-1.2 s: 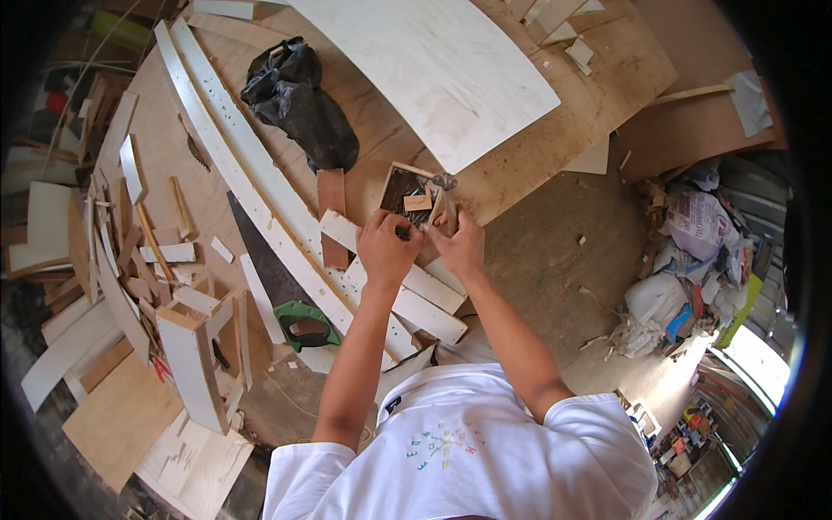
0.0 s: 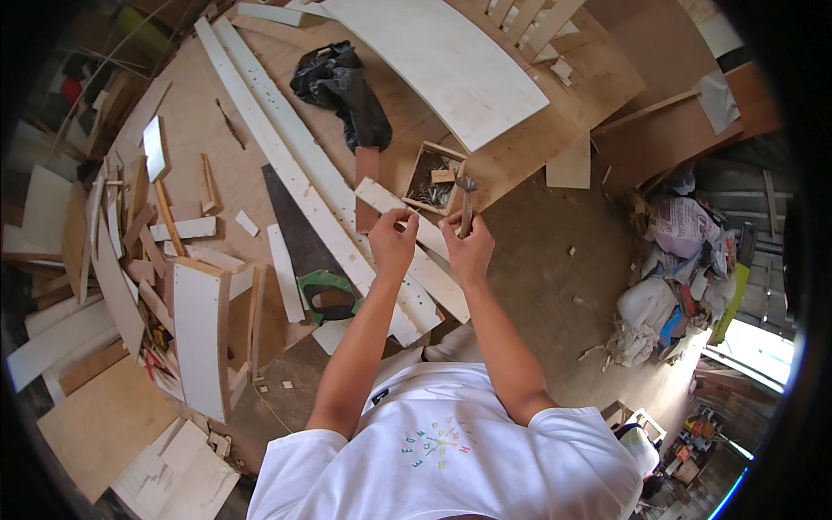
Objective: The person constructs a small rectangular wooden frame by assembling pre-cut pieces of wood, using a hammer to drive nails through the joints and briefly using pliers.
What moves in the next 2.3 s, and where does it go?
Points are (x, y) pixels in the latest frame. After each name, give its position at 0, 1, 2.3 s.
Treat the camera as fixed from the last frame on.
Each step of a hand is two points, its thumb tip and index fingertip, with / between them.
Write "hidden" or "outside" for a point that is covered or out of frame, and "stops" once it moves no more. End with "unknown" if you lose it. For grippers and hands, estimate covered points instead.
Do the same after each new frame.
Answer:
claw hammer with wooden handle: (467, 208) (472, 184) (387, 239)
small metal nail: (404, 222) hidden (292, 296)
left hand: (415, 214)/(410, 213) (434, 209)/(430, 210) (288, 292)/(281, 283)
right hand: (443, 222)/(453, 223) (458, 198)/(465, 201) (371, 246)/(377, 249)

